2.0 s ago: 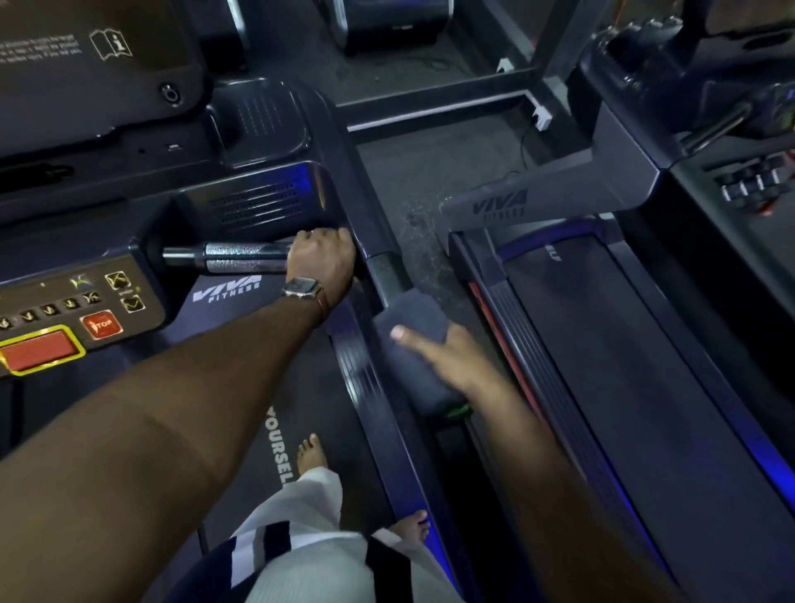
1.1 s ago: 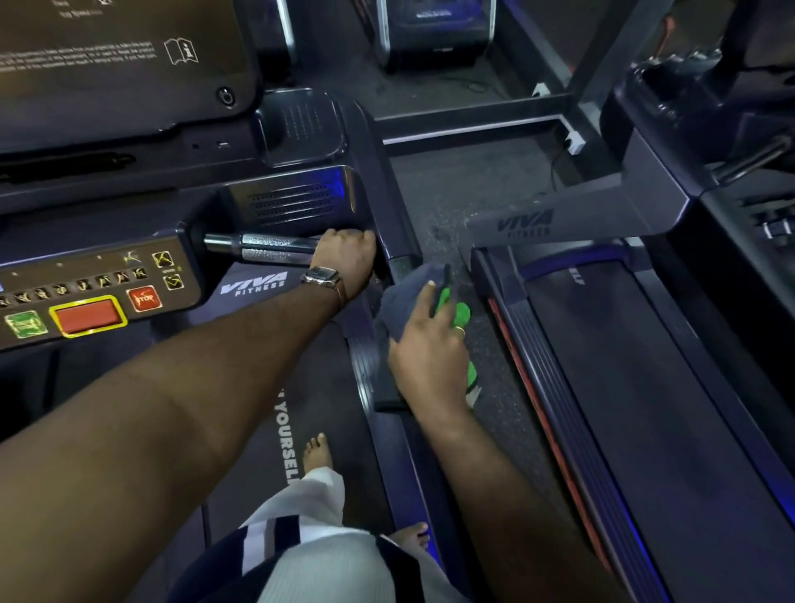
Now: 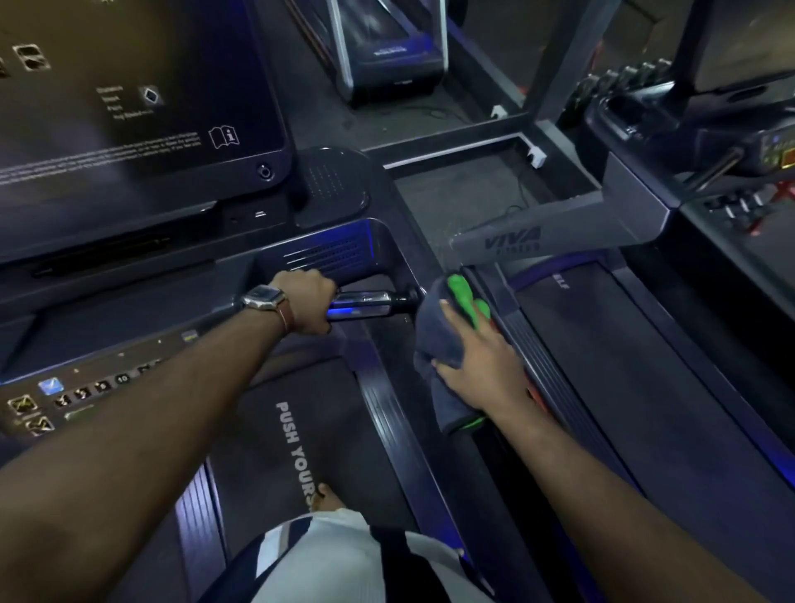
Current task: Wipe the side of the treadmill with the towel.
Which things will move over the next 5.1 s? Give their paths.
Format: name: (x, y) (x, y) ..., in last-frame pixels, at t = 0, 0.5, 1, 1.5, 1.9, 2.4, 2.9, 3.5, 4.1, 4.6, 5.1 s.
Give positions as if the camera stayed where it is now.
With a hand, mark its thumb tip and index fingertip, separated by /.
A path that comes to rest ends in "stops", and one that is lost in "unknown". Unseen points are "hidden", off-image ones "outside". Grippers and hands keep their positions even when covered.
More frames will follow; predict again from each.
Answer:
grey and green towel: (445, 344) (403, 303) (386, 299) (384, 308) (384, 308) (379, 310) (371, 308) (355, 320) (341, 291) (336, 299) (344, 316)
left hand: (329, 325)/(322, 301) (328, 320)/(325, 299) (327, 319)/(324, 297) (329, 318)/(324, 303) (329, 321)/(324, 304) (270, 318)/(270, 310) (277, 311)/(270, 301) (290, 320)/(277, 302) (251, 304)/(268, 249) (248, 294)/(270, 250) (270, 302)/(279, 282)
right hand: (432, 360)/(452, 301) (383, 327)/(402, 279) (373, 331)/(361, 310) (365, 319)/(358, 301) (367, 320)/(359, 303) (366, 325)/(357, 305) (345, 322)/(336, 304) (324, 324)/(313, 300) (282, 324)/(285, 295) (272, 330)/(280, 303) (318, 331)/(328, 303)

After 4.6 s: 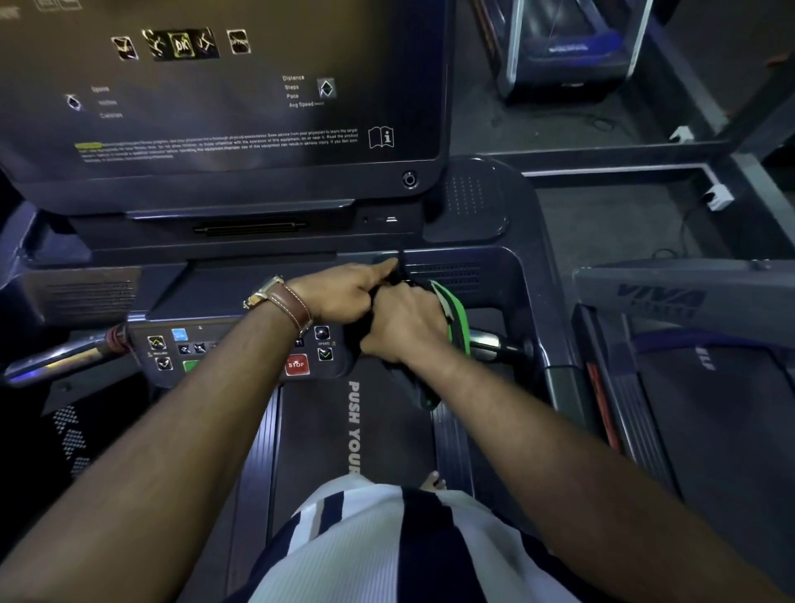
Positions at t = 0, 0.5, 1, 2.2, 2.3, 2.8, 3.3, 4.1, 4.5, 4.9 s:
grey and green towel: (441, 329) (444, 351) (480, 365) (475, 340) (483, 338) (486, 340) (536, 350) (534, 340) (526, 311) (519, 289)
left hand: (356, 300)/(390, 259) (375, 314)/(389, 294) (415, 343)/(402, 319) (411, 350)/(422, 312) (422, 357)/(429, 315) (432, 355)/(434, 312) (487, 351)/(484, 328) (481, 361)/(484, 343) (487, 358)/(484, 340) (488, 358)/(481, 341)
right hand: (369, 342)/(384, 314) (412, 360)/(432, 330) (450, 376)/(460, 334) (458, 378)/(454, 321) (471, 370)/(468, 318) (488, 368)/(474, 324) (518, 352)/(560, 303) (511, 312)/(533, 271) (522, 285)/(547, 246) (498, 281)/(508, 240)

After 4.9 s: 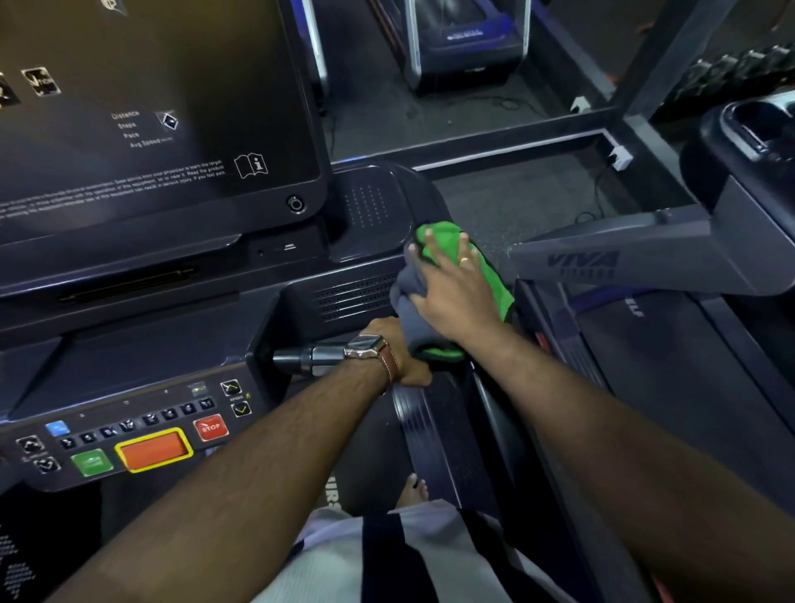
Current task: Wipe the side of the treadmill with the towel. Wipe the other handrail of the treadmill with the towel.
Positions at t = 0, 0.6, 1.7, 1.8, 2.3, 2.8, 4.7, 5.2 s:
grey and green towel: (437, 292) (445, 309) (451, 321) (472, 334) (465, 394) outside (387, 534) outside
left hand: (420, 368)/(411, 352) (422, 368)/(414, 351) (424, 367)/(413, 341) (425, 370)/(409, 339) (419, 410)/(425, 354) (427, 562)/(429, 554) (328, 589)/(338, 533) unknown
right hand: (414, 289)/(418, 245) (426, 300)/(431, 249) (444, 323)/(438, 277) (449, 324)/(464, 283) (454, 398)/(506, 348) outside/(595, 555) unknown

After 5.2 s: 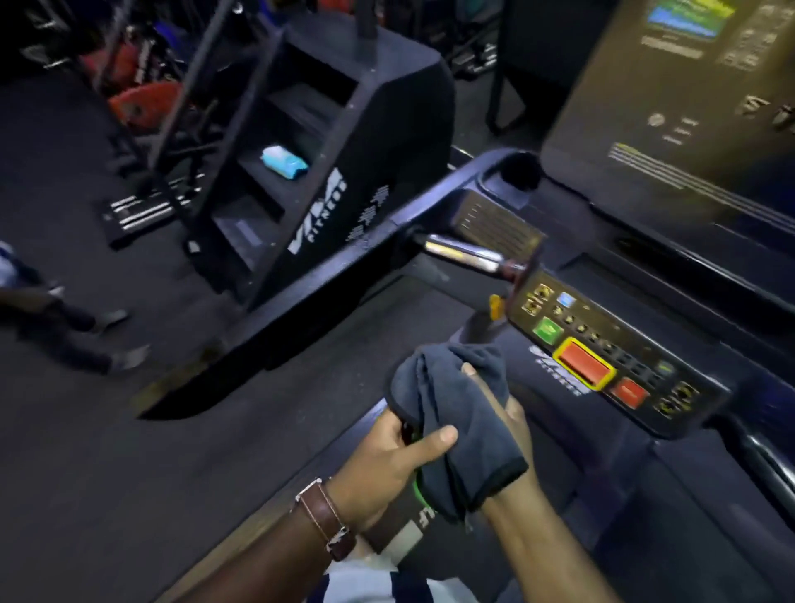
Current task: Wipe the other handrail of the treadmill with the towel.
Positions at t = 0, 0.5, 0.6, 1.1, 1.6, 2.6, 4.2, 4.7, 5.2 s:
grey and green towel: (485, 476) (277, 370) (255, 361) (210, 359) (175, 362) (177, 378) (199, 401) (161, 405) (235, 389)

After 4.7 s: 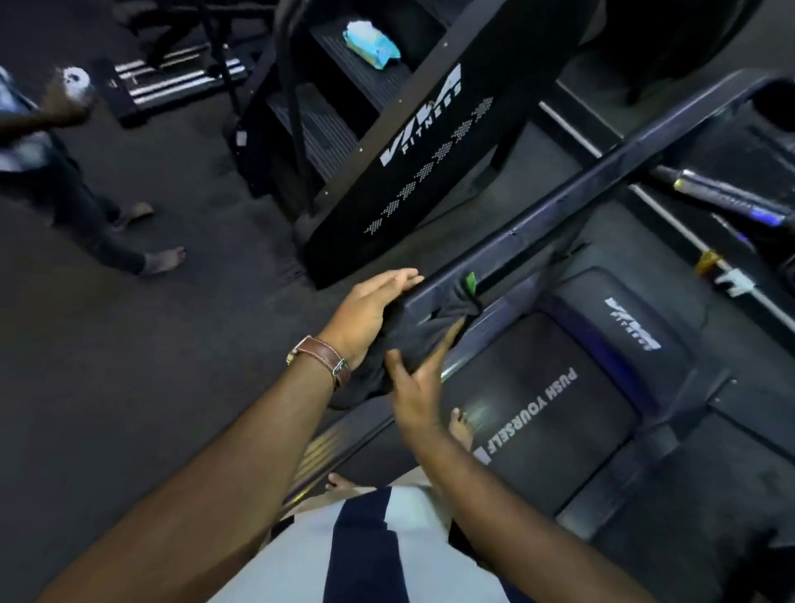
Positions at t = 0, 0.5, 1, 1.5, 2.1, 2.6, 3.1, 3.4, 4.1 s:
grey and green towel: (416, 338) (454, 325) (443, 326) (481, 296) (474, 267) (457, 262) (506, 263) (502, 260) (506, 270)
left hand: (403, 279)/(423, 284) (423, 284)/(426, 283) (417, 286)/(424, 284) (433, 278)/(434, 300) (422, 272)/(410, 297) (414, 273)/(400, 299) (416, 270)/(404, 299) (426, 264)/(406, 301) (464, 247)/(434, 274)
right hand: (412, 325)/(456, 306) (495, 292)/(455, 305) (484, 283)/(482, 290) (442, 264)/(444, 258) (439, 250)/(453, 259) (453, 268)/(453, 280) (455, 251)/(457, 253) (465, 280)/(454, 261) (484, 258)/(479, 233)

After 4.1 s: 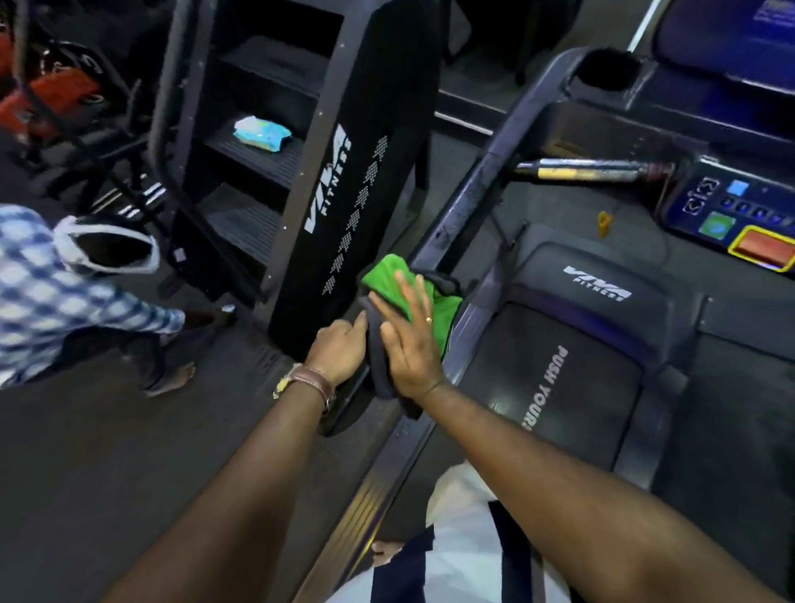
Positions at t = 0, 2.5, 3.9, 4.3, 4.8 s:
grey and green towel: (407, 317) (428, 312) (434, 251) (426, 254) (467, 232)
left hand: (365, 310)/(357, 338) (403, 257)/(390, 297) (385, 267)/(384, 291) (386, 265)/(383, 288) (402, 257)/(400, 295)
right hand: (381, 316)/(372, 292) (450, 262)/(450, 266) (401, 263)/(409, 259) (386, 250)/(397, 253) (444, 228)/(436, 216)

